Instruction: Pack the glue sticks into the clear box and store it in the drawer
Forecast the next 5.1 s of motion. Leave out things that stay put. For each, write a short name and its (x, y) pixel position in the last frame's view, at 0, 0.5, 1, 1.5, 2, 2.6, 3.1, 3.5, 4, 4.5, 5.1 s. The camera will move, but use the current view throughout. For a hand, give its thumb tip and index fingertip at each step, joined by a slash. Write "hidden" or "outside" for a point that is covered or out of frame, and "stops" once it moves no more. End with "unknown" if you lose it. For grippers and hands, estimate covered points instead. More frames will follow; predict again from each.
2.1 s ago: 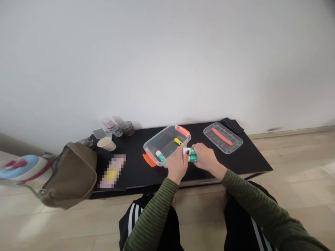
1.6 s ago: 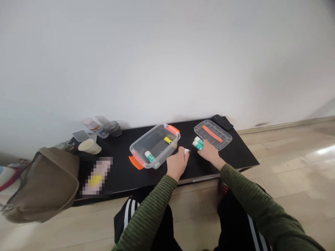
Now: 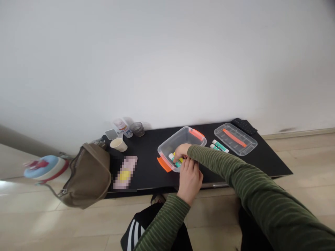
yellow glue stick: hidden (183, 147) (189, 141) (199, 132) (226, 160) (224, 143) (224, 144) (224, 146) (228, 144) stops
green and white glue stick: (175, 161) (175, 161) (186, 152) (202, 137) (236, 164) (227, 145) (225, 148) (223, 147) (225, 148) stops
white glue cap: hidden hidden hidden hidden (208, 164) (206, 162) (204, 161) (203, 160) (203, 158) (208, 155) (208, 155)
left hand: (198, 170)/(200, 161) (201, 167)/(202, 155) (203, 168)/(203, 155) (188, 157)/(187, 148) (201, 155)/(202, 159) (209, 164)/(203, 160) (206, 164)/(200, 160) (201, 161)/(200, 160) (199, 159)/(199, 157) (218, 177)/(209, 193) (204, 147)/(205, 165)

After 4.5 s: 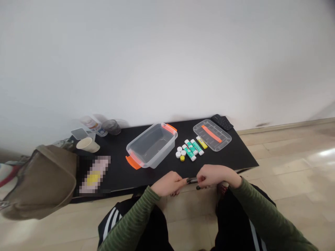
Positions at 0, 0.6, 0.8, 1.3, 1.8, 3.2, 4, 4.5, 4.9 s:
yellow glue cap: (182, 158) (182, 158) (182, 158) (183, 158) (180, 147) (197, 137) (199, 139) stops
left hand: (187, 176)/(178, 192) (176, 146)/(177, 164) (184, 156)/(182, 159) (184, 162)/(182, 157) (180, 148)/(179, 148) (181, 153)/(181, 145) (177, 157)/(178, 153) (177, 158)/(177, 154) (178, 153)/(178, 151)
right hand: (200, 187)/(204, 189) (200, 138)/(201, 157) (202, 139)/(203, 146) (201, 145)/(204, 147) (199, 147)/(198, 146) (203, 146)/(202, 144) (200, 147)/(200, 145) (198, 150)/(198, 149) (195, 149)/(197, 148)

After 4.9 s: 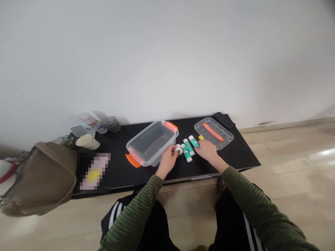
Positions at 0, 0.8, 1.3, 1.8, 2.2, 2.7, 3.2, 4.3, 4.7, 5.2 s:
green and white glue stick: (189, 147) (189, 147) (189, 147) (189, 147) (189, 147) (189, 147) (187, 145) (191, 156) (194, 154) (194, 154)
green and white glue stick: (195, 143) (191, 151) (193, 151) (193, 150) (199, 142) (197, 141) (200, 144) stops
white glue cap: (177, 150) (179, 147) (182, 148) (184, 146) (194, 138) stops
left hand: (178, 151)/(178, 149) (177, 146)/(179, 143) (181, 147)/(182, 143) (185, 149)/(185, 142) (180, 155)/(182, 150) (179, 157)/(180, 154) (179, 156)/(180, 151) (179, 148)/(179, 150) (182, 150)/(183, 150) (183, 152)/(184, 147)
right hand: (196, 147)/(198, 147) (194, 155)/(191, 149) (195, 155)/(190, 149) (194, 156)/(194, 153) (200, 147)/(202, 145) (197, 146)/(199, 142) (189, 148)/(192, 147) (194, 158)/(193, 153) (197, 156)/(194, 151) (196, 159)/(193, 156)

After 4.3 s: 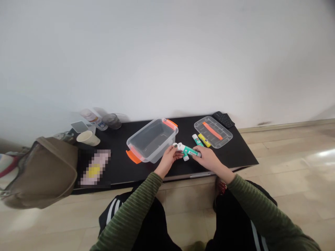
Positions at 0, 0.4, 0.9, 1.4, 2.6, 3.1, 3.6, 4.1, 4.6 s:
green and white glue stick: (185, 156) (185, 156) (185, 156) (185, 156) (185, 156) (180, 150) (184, 152) (192, 150) (194, 152)
green and white glue stick: (191, 151) (193, 150) (192, 151) (191, 155) (190, 141) (194, 144) stops
white glue cap: (180, 146) (182, 148) (182, 148) (182, 148) (188, 139) stops
white glue cap: (175, 145) (175, 145) hidden hidden hidden (173, 149) (175, 148) (182, 150) (182, 148)
left hand: (178, 146)/(178, 148) (182, 148)/(182, 147) (182, 149)/(183, 145) (183, 149)/(185, 144) (175, 154)/(178, 151) (174, 154)/(177, 151) (174, 145)/(176, 146) (180, 146)/(182, 144) (182, 147)/(185, 143)
right hand: (193, 156)/(192, 151) (196, 154)/(193, 149) (195, 156)/(192, 153) (191, 157)/(188, 160) (189, 148)/(190, 145) (183, 156)/(185, 152) (187, 158)/(186, 154) (195, 155)/(190, 148) (193, 159)/(189, 153)

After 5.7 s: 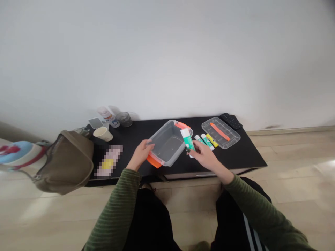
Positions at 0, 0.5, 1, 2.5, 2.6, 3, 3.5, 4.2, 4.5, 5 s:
clear box with orange latches: (169, 143) (177, 146) (177, 148) (173, 146) (174, 146) (177, 146) (180, 147) stops
green and white glue stick: (188, 142) (168, 159) (168, 161) (170, 159) stops
green and white glue stick: (200, 141) (200, 141) (200, 141) (198, 141) (198, 140) (209, 120) (174, 144) (175, 155) (182, 152) (182, 152)
white glue cap: (203, 136) (203, 136) (203, 136) (203, 136) (203, 136) (203, 136) (203, 136) (203, 136) (205, 134) (207, 129)
white glue cap: (197, 137) hidden hidden hidden hidden (208, 113) (169, 140) (170, 150) (177, 146) (177, 146)
white glue cap: (185, 133) (162, 157) (162, 159) (165, 154) stops
left hand: (153, 146)/(153, 141) (159, 150)/(159, 145) (159, 151)/(159, 146) (152, 149)/(152, 143) unknown
right hand: (187, 150)/(188, 149) (172, 163)/(175, 157) (176, 166)/(173, 163) (199, 145)/(201, 142) (200, 143)/(201, 141) (208, 124)/(209, 119) (176, 148)/(178, 145) (178, 155)/(177, 153) (203, 127)/(200, 125) (205, 141)/(207, 140)

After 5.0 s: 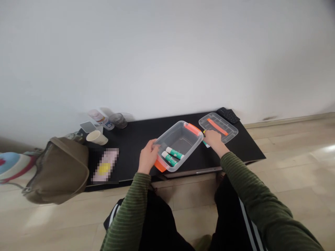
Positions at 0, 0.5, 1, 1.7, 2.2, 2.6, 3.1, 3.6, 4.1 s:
clear box with orange latches: (178, 146) (179, 145) (183, 143) (183, 143) (182, 143) (182, 143) (185, 143) stops
yellow glue stick: (206, 132) (206, 132) (206, 132) (206, 132) (209, 134) (209, 133) (185, 137) (189, 145) (198, 141)
green and white glue stick: (207, 143) (209, 124) (183, 135) (185, 147) stops
yellow glue cap: (205, 132) (205, 132) hidden hidden (207, 132) (206, 130) (180, 133) (187, 140) (197, 137)
white glue cap: (205, 125) (207, 119) (178, 133) (179, 142) stops
left hand: (156, 148)/(158, 141) (158, 147)/(159, 140) (164, 144)/(165, 138) (164, 144)/(166, 137) (161, 141)/(159, 137) (160, 141)/(159, 138) (163, 142)/(164, 137) stops
right hand: (203, 137)/(205, 136) (207, 127)/(210, 127) (184, 140)/(187, 139) (187, 135)/(184, 136) (209, 134)/(209, 134) (208, 135)/(210, 135) (189, 139)/(189, 136) (185, 142)/(186, 140) (216, 135)/(216, 135)

